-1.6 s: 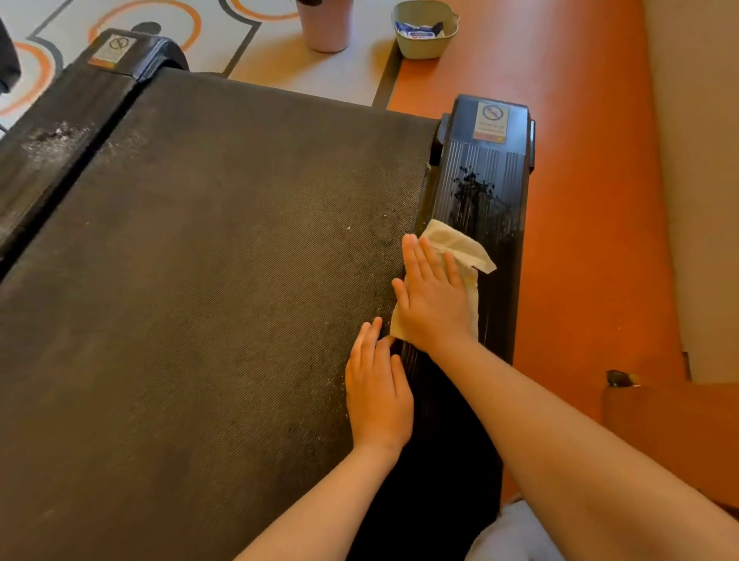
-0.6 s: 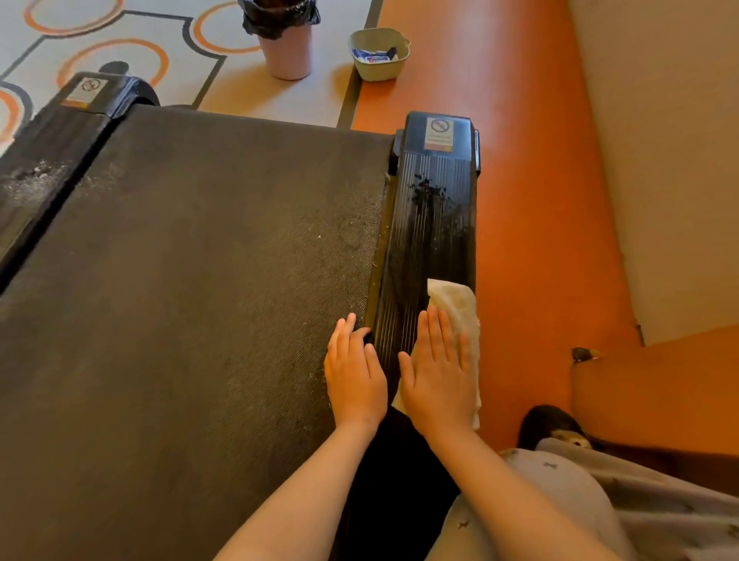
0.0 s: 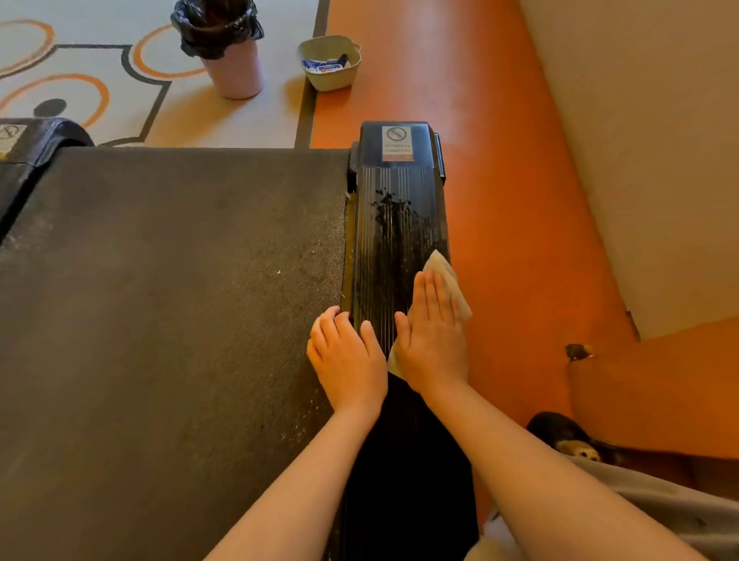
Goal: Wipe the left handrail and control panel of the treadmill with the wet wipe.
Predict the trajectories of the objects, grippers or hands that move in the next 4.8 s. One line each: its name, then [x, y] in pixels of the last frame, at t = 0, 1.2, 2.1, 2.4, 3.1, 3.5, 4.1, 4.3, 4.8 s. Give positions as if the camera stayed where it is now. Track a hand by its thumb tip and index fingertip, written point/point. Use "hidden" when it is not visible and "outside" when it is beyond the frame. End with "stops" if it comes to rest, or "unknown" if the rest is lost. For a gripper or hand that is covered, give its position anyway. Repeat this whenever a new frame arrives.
white wet wipe: [439, 295] [422, 273] [415, 208] [411, 186] [396, 246] [397, 206] [373, 201] [360, 244] [361, 239]
right hand: [402, 311]/[424, 272] [417, 280]/[448, 248] [407, 207]/[440, 185] [407, 185]/[436, 164] [382, 267]/[396, 228] [385, 213]/[398, 179] [364, 223]/[369, 190] [354, 271]/[355, 235] [352, 257]/[350, 219]

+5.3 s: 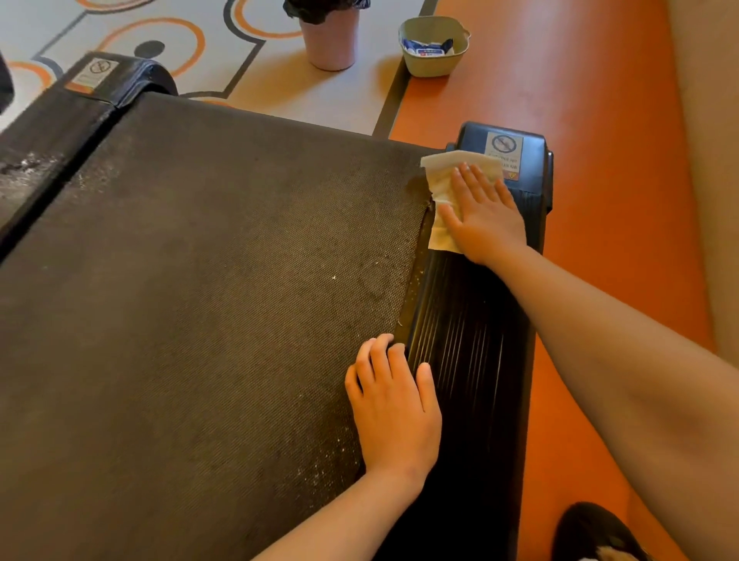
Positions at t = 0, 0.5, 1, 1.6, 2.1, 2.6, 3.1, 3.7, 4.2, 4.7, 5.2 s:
white wet wipe: [455, 191] [513, 200] [510, 205] [445, 261] [475, 304] [508, 225] [503, 270] [501, 277] [509, 221] [508, 309] [519, 370]
left hand: [420, 364]/[403, 351] [421, 364]/[405, 354] [423, 366]/[404, 355] [414, 359]/[403, 350] [418, 384]/[394, 342] [423, 382]/[401, 343] [425, 384]/[398, 344] [425, 381]/[399, 346] [425, 382]/[401, 345] [422, 378]/[398, 345] [419, 369]/[399, 331]
right hand: [445, 200]/[459, 166] [508, 203]/[544, 184] [488, 218]/[524, 190] [425, 288]/[447, 241] [452, 330]/[486, 286] [498, 232]/[527, 203] [486, 296]/[515, 257] [489, 292]/[523, 257] [503, 220]/[546, 200] [495, 319]/[537, 284] [573, 345]/[558, 349]

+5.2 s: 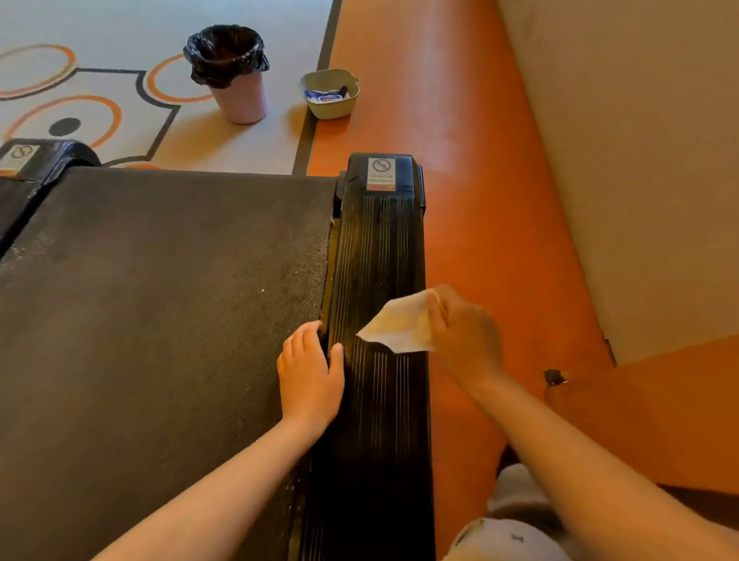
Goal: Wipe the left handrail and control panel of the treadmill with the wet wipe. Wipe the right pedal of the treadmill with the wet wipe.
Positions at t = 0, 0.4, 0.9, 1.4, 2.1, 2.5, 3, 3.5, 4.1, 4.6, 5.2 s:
white wet wipe: [402, 322] [489, 246] [530, 183] [472, 28] outside outside outside outside outside hidden hidden
left hand: [336, 342]/[319, 319] [405, 284]/[398, 273] [496, 181]/[473, 207] [418, 24]/[402, 45] outside outside outside outside outside unknown
right hand: [429, 294]/[427, 301] [484, 216]/[497, 229] [527, 163]/[541, 173] outside/[490, 18] outside outside outside outside outside unknown

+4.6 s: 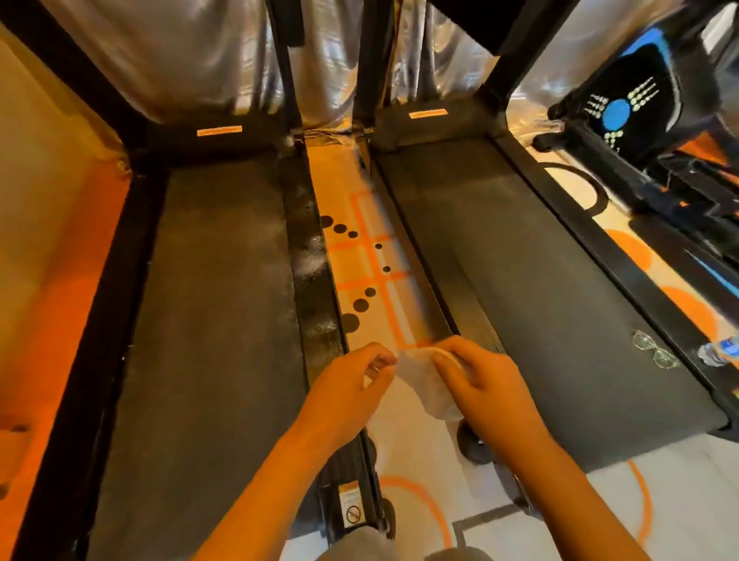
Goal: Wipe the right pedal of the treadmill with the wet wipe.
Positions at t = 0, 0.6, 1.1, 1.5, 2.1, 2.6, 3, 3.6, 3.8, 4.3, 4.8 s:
white wet wipe: [427, 379] [460, 256] [356, 213] [255, 176] [267, 232] [291, 291] [311, 261] [330, 208] [324, 194] [299, 175] [290, 156]
left hand: [390, 363]/[399, 359] [404, 266]/[410, 263] [324, 261]/[327, 252] [232, 228]/[230, 221] [260, 227]/[257, 231] [290, 279]/[282, 287] [307, 257]/[310, 257] [333, 201]/[330, 204] [329, 196]/[323, 198] [301, 190]/[299, 193] [277, 166]/[279, 167]
right hand: [431, 354]/[424, 355] [446, 232]/[440, 238] [340, 192]/[335, 201] [237, 158]/[240, 173] [251, 235]/[259, 240] [281, 288]/[284, 295] [304, 256]/[300, 261] [321, 196]/[316, 203] [313, 177]/[311, 181] [295, 155]/[296, 158] [292, 139]/[288, 138]

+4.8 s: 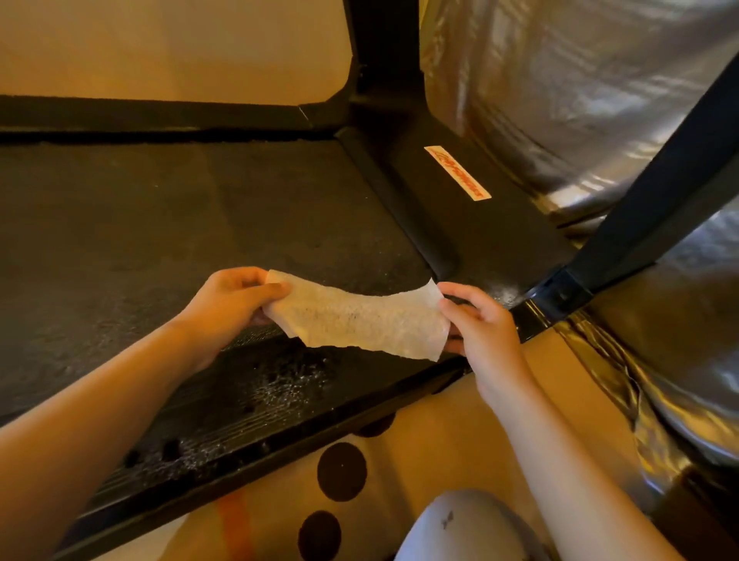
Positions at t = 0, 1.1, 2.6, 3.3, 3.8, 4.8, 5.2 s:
white wet wipe: [360, 317] [446, 319] [501, 292] [497, 287] [503, 283] [483, 297] [476, 310]
left hand: [286, 286]/[290, 293] [425, 251]/[423, 256] [418, 341]/[380, 325] [410, 345]/[372, 322] [411, 341]/[373, 322] stops
right hand: [442, 299]/[438, 284] [466, 375]/[466, 374] [476, 328]/[477, 313] [466, 275]/[498, 261] [469, 287]/[499, 271] [451, 298]/[475, 282] [471, 301]/[486, 280]

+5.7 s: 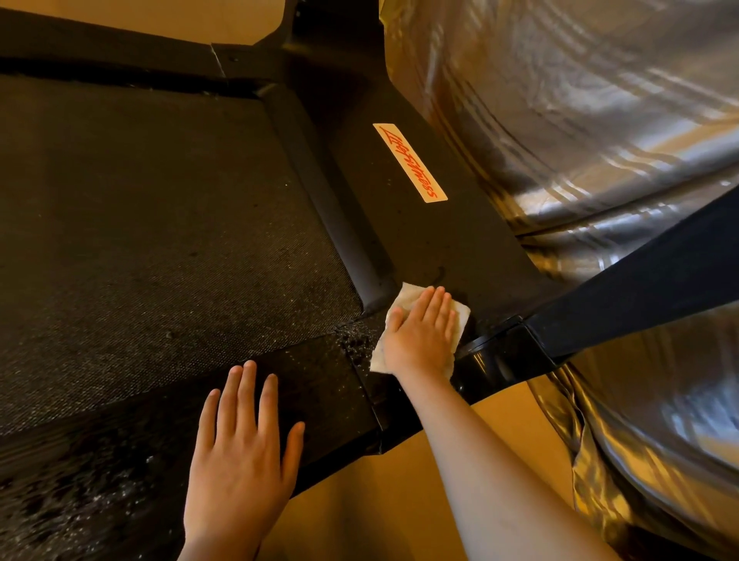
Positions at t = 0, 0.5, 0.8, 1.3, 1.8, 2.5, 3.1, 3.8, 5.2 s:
white wet wipe: [418, 324] [445, 307] [453, 338] [437, 328] [425, 320] [392, 387] [408, 343] [416, 358] [422, 359]
right hand: [400, 308]/[435, 287] [423, 296]/[459, 279] [421, 322]/[449, 296] [413, 308]/[450, 290] [403, 301]/[441, 283] [372, 377]/[394, 344] [379, 327]/[417, 298] [439, 336]/[444, 316] [450, 336]/[441, 320]

